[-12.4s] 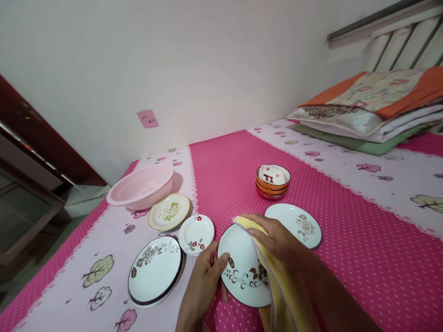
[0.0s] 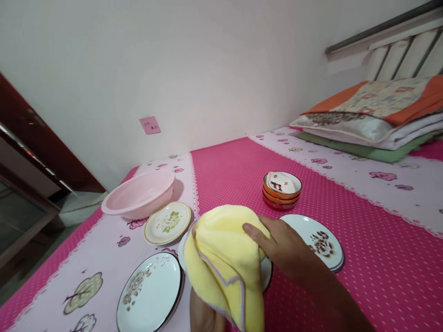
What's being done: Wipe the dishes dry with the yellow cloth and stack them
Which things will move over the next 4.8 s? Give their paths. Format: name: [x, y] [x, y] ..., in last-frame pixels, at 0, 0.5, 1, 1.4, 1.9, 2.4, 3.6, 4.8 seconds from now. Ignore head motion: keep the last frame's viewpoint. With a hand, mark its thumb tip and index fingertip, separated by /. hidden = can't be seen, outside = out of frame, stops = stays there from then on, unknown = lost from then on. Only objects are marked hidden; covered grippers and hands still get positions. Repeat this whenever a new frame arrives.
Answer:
yellow cloth: [225, 258] [253, 268] [234, 298] [234, 293] [233, 276] [249, 272] [243, 270] [244, 258]
white plate with brown flowers and dark rim: hidden hidden hidden [250, 314] [208, 260] [220, 264] [213, 261] [214, 247]
right hand: [246, 225]/[247, 228] [271, 204]/[274, 192] [243, 269]/[242, 269] [238, 265]/[240, 274] [228, 258]/[226, 254] [235, 242]/[235, 256] [231, 254]/[227, 254] [238, 225]/[226, 233]

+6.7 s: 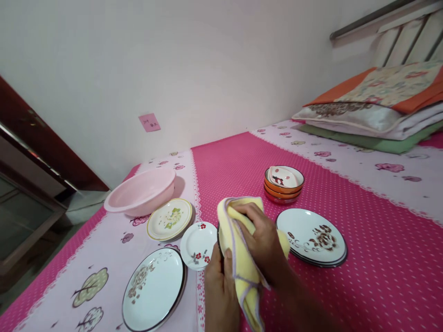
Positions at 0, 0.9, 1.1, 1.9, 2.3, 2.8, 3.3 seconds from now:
yellow cloth: [241, 249] [253, 256] [252, 276] [232, 244] [223, 250] [233, 238] [244, 226]
white plate with brown flowers and dark rim: [232, 244] [260, 284] [272, 302] [209, 246] [200, 234] [195, 233] [186, 233]
left hand: [234, 249]/[232, 241] [239, 261]/[244, 266] [239, 265]/[243, 257] [195, 246]/[201, 249] [182, 248]/[188, 247] [178, 249]/[186, 248] [170, 250]/[175, 248]
right hand: [235, 219]/[229, 213] [245, 220]/[234, 218] [232, 246]/[230, 243] [236, 220]/[233, 218] [224, 231]/[224, 244] unknown

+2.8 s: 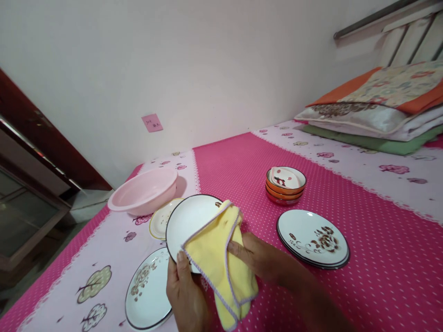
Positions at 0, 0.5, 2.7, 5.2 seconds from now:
yellow cloth: [234, 239] [245, 226] hidden [238, 253]
white plate with brown flowers and dark rim: [197, 232] [188, 233] hidden [314, 235]
left hand: [180, 249]/[188, 248] [172, 249]/[177, 247] unknown

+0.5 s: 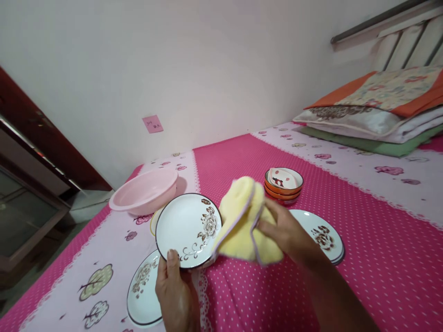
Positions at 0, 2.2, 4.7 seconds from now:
yellow cloth: [244, 224] hidden [236, 251]
white plate with brown flowers and dark rim: [188, 231] hidden [310, 234]

